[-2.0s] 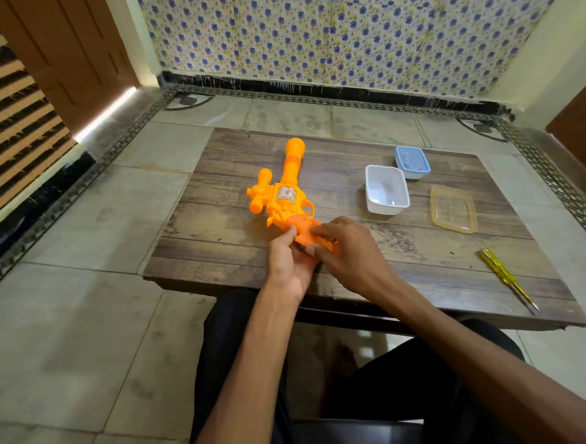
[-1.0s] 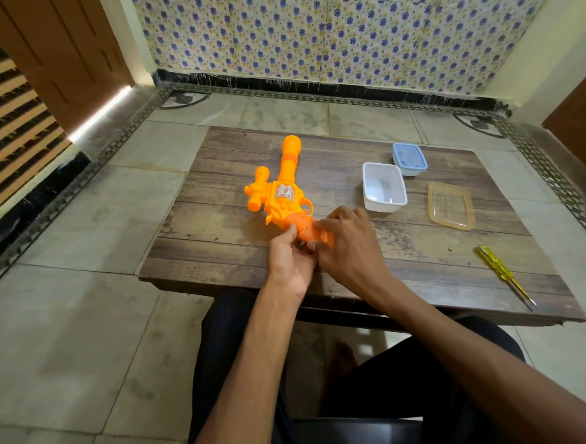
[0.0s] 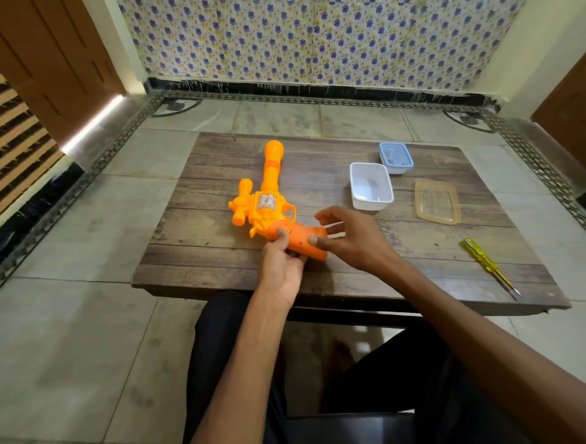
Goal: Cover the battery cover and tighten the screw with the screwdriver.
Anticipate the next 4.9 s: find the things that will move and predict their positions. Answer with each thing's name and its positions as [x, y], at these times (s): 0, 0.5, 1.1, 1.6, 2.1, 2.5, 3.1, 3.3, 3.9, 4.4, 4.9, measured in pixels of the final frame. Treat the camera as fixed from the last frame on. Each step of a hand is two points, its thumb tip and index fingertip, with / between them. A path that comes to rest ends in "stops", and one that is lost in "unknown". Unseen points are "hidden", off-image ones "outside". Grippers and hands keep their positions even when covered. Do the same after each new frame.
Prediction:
orange battery cover: [307, 242] [315, 246] [315, 246] [310, 246] [303, 244] [303, 244] [308, 247] [309, 247] [316, 248] stops
yellow screwdriver: [488, 264] [488, 264] [488, 264] [488, 264] [488, 264] [488, 264] [488, 264] [488, 264] [488, 264] [458, 246] [325, 225]
left hand: [286, 228]/[289, 224] [301, 235]/[296, 227] [299, 235]/[291, 228] [287, 230]/[294, 229] [289, 231]/[294, 231] [286, 231]/[291, 230] [290, 232]/[290, 229] [291, 232]/[290, 229] [298, 235]/[292, 230] stops
right hand: [310, 240]/[317, 217] [448, 244]/[442, 244] [435, 241]/[442, 253] [313, 235]/[314, 244] [310, 245]/[308, 247] [309, 244]/[309, 244] [312, 249]/[319, 246] [313, 253]/[321, 251] [466, 243]/[469, 239] [449, 250]/[455, 249] [332, 214]/[327, 188]

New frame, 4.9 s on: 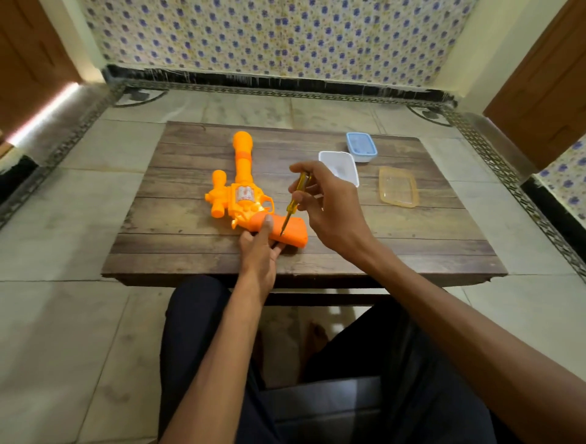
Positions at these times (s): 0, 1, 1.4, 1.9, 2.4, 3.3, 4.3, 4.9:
yellow screwdriver: [294, 203] [290, 198] [289, 199] [282, 213] [288, 209] [289, 211] [287, 216] [286, 208]
right hand: [301, 195]/[295, 171] [302, 190]/[292, 165] [303, 191]/[292, 166] [275, 192]/[287, 189] [282, 191]/[294, 188] [281, 197]/[281, 185] [290, 206]/[283, 189] [294, 203]/[279, 190]

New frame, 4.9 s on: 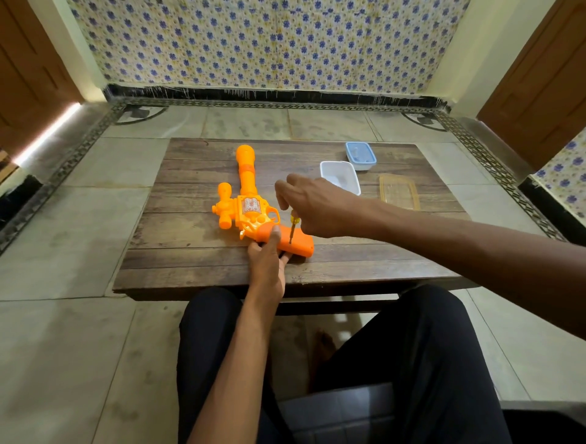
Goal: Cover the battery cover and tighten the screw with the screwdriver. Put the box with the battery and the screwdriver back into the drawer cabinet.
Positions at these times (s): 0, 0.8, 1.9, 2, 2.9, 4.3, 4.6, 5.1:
orange toy gun: [250, 206] [250, 206] [249, 204] [249, 204] [240, 204] [221, 209] stops
orange battery cover: [299, 243] [299, 242] [297, 242] [298, 243] [284, 241] [255, 246] stops
yellow screwdriver: [295, 220] [299, 219] [299, 222] [298, 224] [308, 213] [371, 240] stops
left hand: [278, 228]/[266, 224] [279, 228]/[268, 224] [279, 228]/[268, 224] [279, 228]/[269, 223] [266, 228]/[255, 226] [321, 206]/[316, 209] [323, 187]/[312, 191] [331, 182]/[323, 185]
right hand: [300, 214]/[285, 202] [300, 214]/[288, 202] [310, 213]/[301, 206] [304, 212]/[301, 208] [308, 195]/[323, 204] [382, 239]/[378, 234] [406, 193]/[422, 193] [402, 190]/[407, 183]

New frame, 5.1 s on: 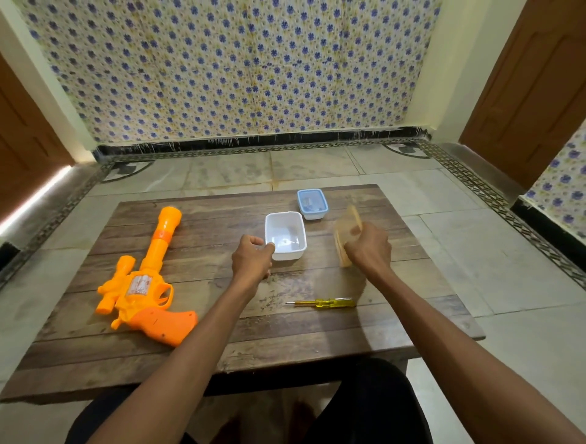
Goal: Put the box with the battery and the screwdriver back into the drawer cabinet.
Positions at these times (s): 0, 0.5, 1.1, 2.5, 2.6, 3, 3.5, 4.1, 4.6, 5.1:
yellow screwdriver: [323, 303] [323, 303] [323, 303] [323, 303] [323, 303] [323, 303] [318, 299] [330, 193] [309, 215] [269, 144]
white plastic container: [285, 235] [287, 248] [286, 255] [274, 251] [274, 254] [288, 244] [280, 262] [260, 217] [232, 217] [204, 154]
translucent yellowish lid: [347, 235] [306, 226] [287, 248] [277, 248] [276, 251] [289, 241] [281, 258] [261, 218] [235, 216] [206, 157]
blue-lidded battery box: [312, 203] [312, 203] [312, 203] [312, 203] [312, 203] [312, 203] [312, 203] [311, 202] [285, 213] [247, 143]
left hand: [270, 241]/[263, 244] [277, 264]/[272, 256] [271, 253]/[272, 258] [233, 212]/[258, 239] [230, 212]/[251, 245] [276, 241]/[266, 244] [281, 253]/[268, 254] [262, 209]/[255, 211] [234, 206]/[233, 208] [202, 141]/[200, 153]
right hand: [350, 242]/[356, 233] [307, 238]/[307, 245] [288, 247]/[300, 230] [306, 202]/[296, 229] [305, 207]/[295, 232] [330, 221]/[307, 231] [324, 306]/[323, 298] [298, 194]/[326, 206] [277, 211]/[286, 223] [240, 138]/[245, 150]

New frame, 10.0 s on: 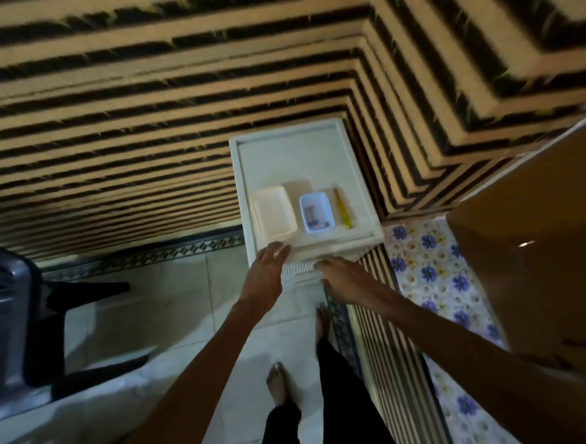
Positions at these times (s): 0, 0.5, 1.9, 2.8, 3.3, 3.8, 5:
yellow screwdriver: [342, 208] [342, 208] [342, 208] [341, 196] [336, 205] [367, 274] [336, 247]
white plastic container: [274, 214] [274, 214] [274, 214] [274, 219] [266, 251] [295, 308] [292, 262]
translucent yellowish lid: [274, 213] [274, 213] [274, 213] [274, 218] [266, 250] [295, 308] [292, 261]
blue-lidded battery box: [317, 212] [317, 212] [317, 212] [317, 212] [320, 213] [338, 281] [319, 250]
white cabinet flap with orange handle: [307, 265] [318, 255] [314, 266] stops
left hand: [272, 275]/[287, 247] [272, 278]/[287, 249] [283, 269]/[286, 251] [267, 230]/[257, 230] [256, 263]/[248, 267] [283, 318]/[275, 323] [277, 262]/[277, 266]
right hand: [325, 280]/[318, 271] [322, 299]/[313, 270] [328, 262]/[324, 259] [336, 199]/[344, 209] [321, 216]/[337, 223] [350, 284]/[357, 291] [327, 248]/[330, 252]

